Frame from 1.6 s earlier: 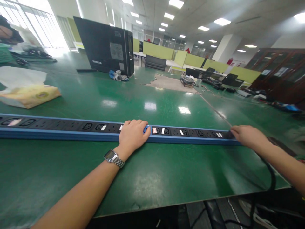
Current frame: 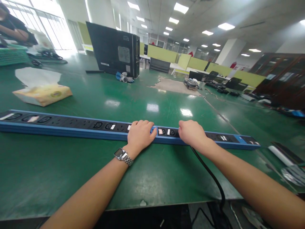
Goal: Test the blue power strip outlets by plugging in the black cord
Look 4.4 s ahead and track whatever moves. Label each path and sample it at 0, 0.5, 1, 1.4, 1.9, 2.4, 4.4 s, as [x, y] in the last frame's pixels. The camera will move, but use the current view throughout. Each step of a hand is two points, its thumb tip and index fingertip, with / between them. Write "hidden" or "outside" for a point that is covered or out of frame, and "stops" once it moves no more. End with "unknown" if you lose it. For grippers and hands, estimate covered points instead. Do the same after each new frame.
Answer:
black power cord with plug: [210, 172] [195, 155] [167, 172] [167, 169] [167, 170] [141, 170] [212, 158]
left hand: [155, 128]/[154, 127] [178, 106]/[183, 125] [158, 129]/[159, 143] [157, 127]/[157, 142] [157, 128]/[156, 142] [120, 124]/[112, 139] unknown

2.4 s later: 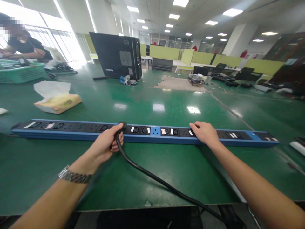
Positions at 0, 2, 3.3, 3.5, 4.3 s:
black power cord with plug: [145, 172] [219, 160] [241, 167] [263, 168] [293, 175]
right hand: [191, 125]/[192, 131] [191, 108]/[187, 114] [207, 128]/[207, 128] [222, 129]/[223, 131] [248, 133]/[248, 133]

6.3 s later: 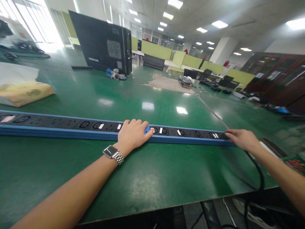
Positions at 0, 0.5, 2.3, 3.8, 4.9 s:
black power cord with plug: [260, 170] [246, 173] [203, 147] [133, 177] [185, 175]
left hand: [154, 129]/[147, 128] [154, 129]/[147, 128] [181, 88]/[187, 108] [112, 121]/[106, 134] [179, 127]/[179, 141]
right hand: [227, 135]/[227, 135] [211, 130]/[211, 132] [180, 126]/[182, 126] [180, 125]/[182, 130] [183, 121]/[181, 126]

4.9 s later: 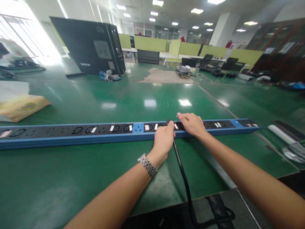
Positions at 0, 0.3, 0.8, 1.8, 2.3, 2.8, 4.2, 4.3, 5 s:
black power cord with plug: [183, 172] [184, 172] [187, 168] [268, 159] [265, 158] [278, 160] [250, 162] [245, 163] [202, 165]
left hand: [173, 121]/[174, 136] [177, 127]/[179, 139] [150, 124]/[145, 126] stops
right hand: [179, 114]/[178, 119] [169, 124]/[169, 128] [169, 120]/[171, 122] [235, 118]/[237, 120] [236, 116]/[237, 118] [238, 120]/[240, 121] [207, 120]/[209, 122] [212, 114]/[215, 117] [170, 120]/[173, 122]

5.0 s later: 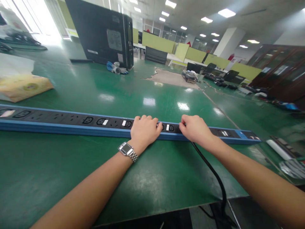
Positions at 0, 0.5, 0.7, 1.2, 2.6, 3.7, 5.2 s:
black power cord with plug: [212, 169] [213, 153] [162, 174] [165, 172] [165, 170] [204, 170] [265, 169]
left hand: [162, 123]/[157, 125] [192, 90]/[198, 113] [149, 119]/[150, 131] [155, 125]/[152, 136] [154, 124]/[152, 138] [152, 128]/[146, 124] [152, 128]/[146, 124]

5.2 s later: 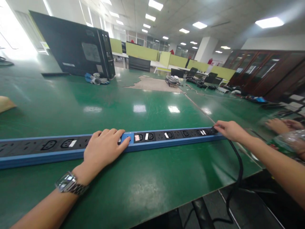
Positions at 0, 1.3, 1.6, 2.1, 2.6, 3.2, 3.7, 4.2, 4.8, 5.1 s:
black power cord with plug: [240, 162] [245, 162] [233, 161] [224, 161] [194, 165] [159, 171] [152, 178] [155, 173] [143, 186] [107, 175]
left hand: [128, 138]/[124, 134] [129, 139]/[125, 135] [129, 138]/[125, 135] [109, 150]/[104, 134] [110, 150]/[104, 134] [110, 150]/[105, 134] [127, 166]/[131, 171] [132, 150]/[138, 152] [130, 138]/[132, 148] [62, 108]/[84, 127]
right hand: [218, 127]/[218, 128] [216, 129]/[217, 130] [205, 124]/[206, 127] [196, 129]/[198, 131] [161, 130]/[163, 133] [128, 129]/[131, 131] [125, 132]/[128, 134] [126, 132]/[129, 135] [128, 136]/[130, 138] [137, 138]/[139, 132]

